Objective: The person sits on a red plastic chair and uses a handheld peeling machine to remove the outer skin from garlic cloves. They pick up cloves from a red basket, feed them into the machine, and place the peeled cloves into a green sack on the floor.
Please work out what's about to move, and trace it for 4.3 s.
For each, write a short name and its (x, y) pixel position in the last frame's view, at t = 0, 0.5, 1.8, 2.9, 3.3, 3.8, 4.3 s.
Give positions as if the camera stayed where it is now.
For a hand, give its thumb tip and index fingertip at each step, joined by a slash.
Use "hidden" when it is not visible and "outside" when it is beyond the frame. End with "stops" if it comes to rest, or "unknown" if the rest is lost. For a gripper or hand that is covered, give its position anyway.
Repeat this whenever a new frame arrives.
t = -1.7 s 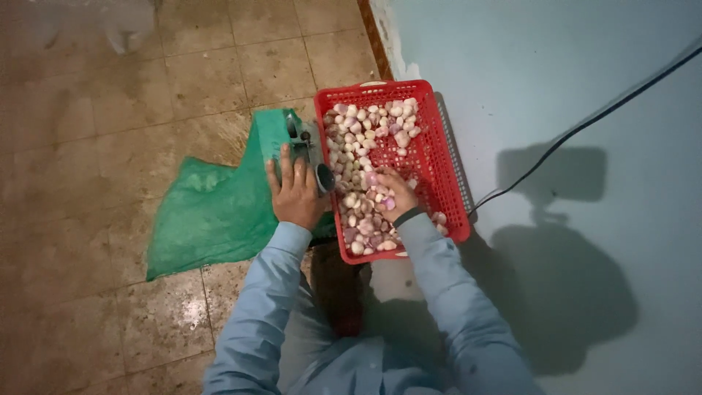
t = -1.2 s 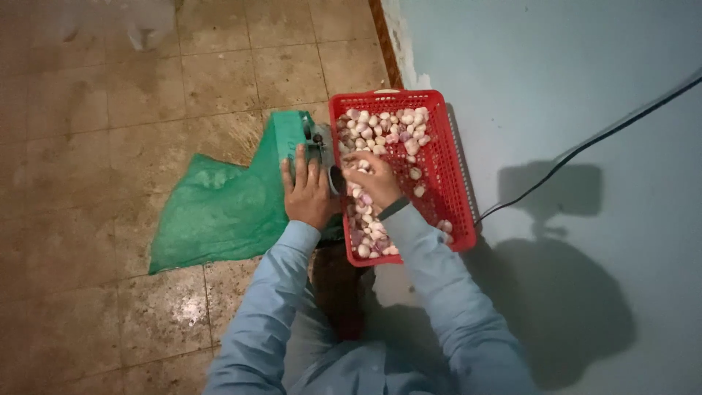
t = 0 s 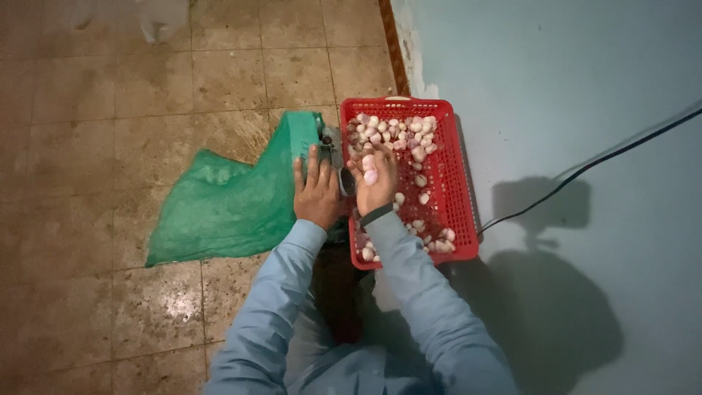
handful of garlic cloves: (370, 169) (370, 166) hidden hidden hidden (385, 212) (397, 187)
right hand: (381, 149)/(377, 144) (383, 154)/(376, 146) (375, 168)/(380, 146) (382, 181)/(383, 161) (368, 227)/(378, 210) (376, 215)/(381, 203) (410, 165)/(403, 171)

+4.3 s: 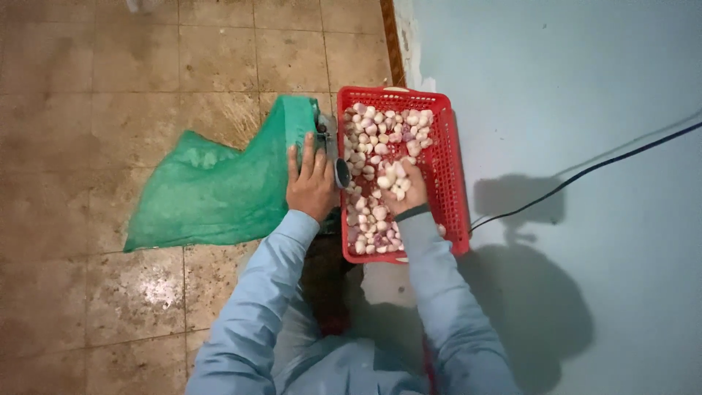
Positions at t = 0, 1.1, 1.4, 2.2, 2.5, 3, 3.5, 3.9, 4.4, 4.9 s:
green mesh sack: (224, 191) (224, 191) (224, 191) (224, 191) (224, 191) (224, 191) (224, 191) (224, 191) (224, 191) (272, 199)
handful of garlic cloves: (394, 181) (363, 170) (367, 170) (376, 157) (368, 163) (369, 159) hidden hidden hidden hidden
left hand: (330, 163)/(329, 157) (330, 160)/(328, 158) (331, 160)/(328, 157) (336, 163)/(333, 154) (339, 165)/(338, 151) (339, 162)/(339, 147) (335, 158)/(334, 151) (343, 160)/(342, 152) (354, 209)/(355, 190) (142, 241)/(135, 243)
right hand: (408, 159)/(400, 165) (375, 146)/(368, 152) (379, 149)/(368, 149) (391, 141)/(383, 136) (384, 138)/(378, 130) (384, 146)/(381, 139) (376, 137)/(381, 141) (315, 125)/(319, 104) (313, 132)/(302, 106) (306, 131)/(293, 104)

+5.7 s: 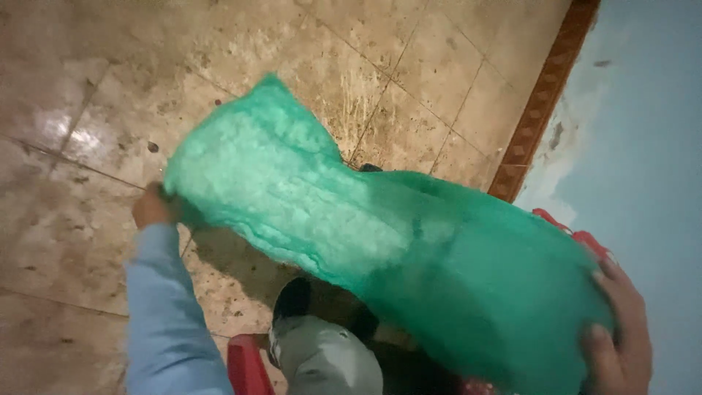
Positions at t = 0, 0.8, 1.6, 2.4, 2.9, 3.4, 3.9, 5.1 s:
handful of garlic cloves: hidden hidden hidden (473, 315) (536, 353) (552, 325) (575, 353) (603, 362)
left hand: (176, 196)/(163, 190) (426, 308)/(428, 265) (544, 345)/(562, 334) (547, 342)/(559, 341) (535, 341)/(552, 332) (545, 348)/(558, 337) (555, 347)/(562, 340) (525, 328)/(544, 318)
right hand: (588, 327)/(592, 280) (531, 261)/(556, 222) (524, 343)/(528, 321) (465, 325)/(470, 306) (559, 346)/(542, 341) (588, 329)/(585, 309) (619, 356)/(603, 342) (612, 372)/(595, 349)

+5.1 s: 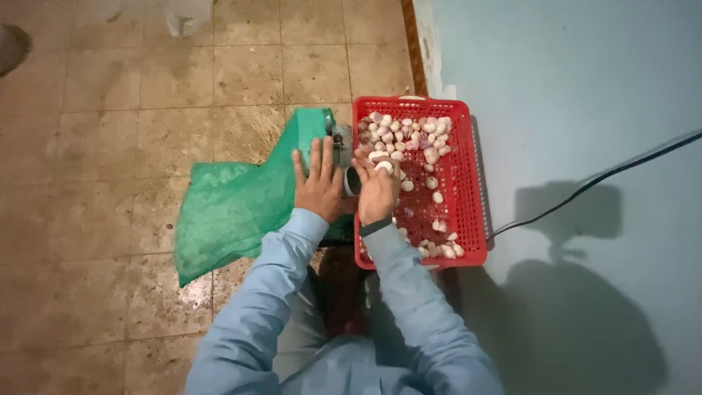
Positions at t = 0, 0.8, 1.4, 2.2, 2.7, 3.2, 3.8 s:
handful of garlic cloves: hidden hidden hidden (398, 205) (386, 170) (374, 171) (376, 161)
right hand: (383, 165)/(378, 161) (379, 159)/(363, 163) (368, 209)/(371, 183) (404, 181)/(397, 182) (408, 152)/(400, 149) (394, 149)/(394, 150) (382, 155)/(385, 152)

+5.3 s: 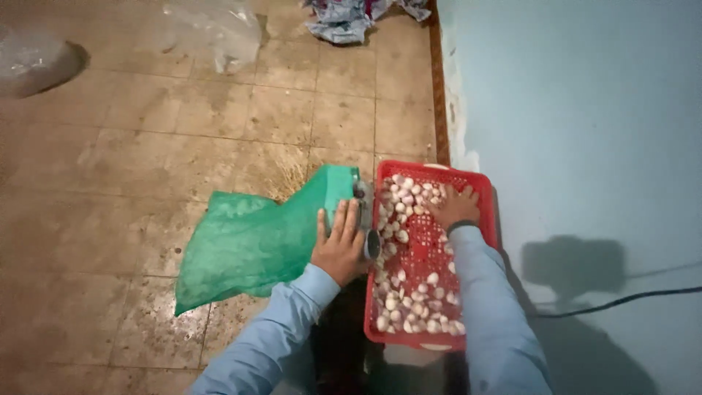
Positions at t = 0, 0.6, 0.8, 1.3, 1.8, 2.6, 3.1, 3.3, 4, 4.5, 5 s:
handful of garlic cloves: hidden hidden hidden (426, 252) (428, 256) (404, 239) (394, 240) (398, 238) (400, 237) (390, 241) (402, 232)
left hand: (371, 244)/(360, 229) (371, 244)/(360, 229) (372, 243)/(361, 230) (374, 248)/(364, 228) (376, 245)/(363, 230) (368, 239)/(357, 231) (365, 234)/(356, 229) (362, 233)/(355, 228) (359, 230)/(357, 208) stops
right hand: (424, 203)/(446, 191) (411, 236)/(424, 220) (406, 251)/(414, 236) (424, 250)/(424, 240) (435, 233)/(440, 247) (429, 220)/(418, 228) (421, 224)/(413, 230) (419, 220)/(416, 217) (414, 223)/(408, 226) (410, 223)/(403, 241) (426, 218)/(416, 216)

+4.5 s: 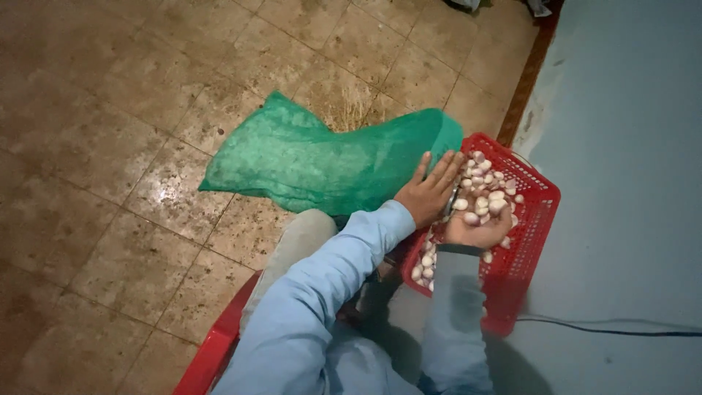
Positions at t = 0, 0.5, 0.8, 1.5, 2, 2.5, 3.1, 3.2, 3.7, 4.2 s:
left hand: (452, 183)/(461, 163) (451, 182)/(461, 165) (452, 185)/(458, 165) (449, 184)/(457, 166) (451, 184)/(454, 170) (453, 183)/(456, 170) (452, 182)/(456, 169) (452, 182)/(456, 169) (454, 181)/(454, 170) (455, 184)/(453, 177)
right hand: (510, 198)/(495, 211) (517, 200)/(505, 195) (511, 202)/(504, 195) (513, 207)/(500, 200) (512, 206)/(493, 205) (513, 207)/(500, 189) (510, 203)/(499, 184) (504, 200)/(499, 185) (484, 193)/(499, 181) (501, 215)/(503, 199)

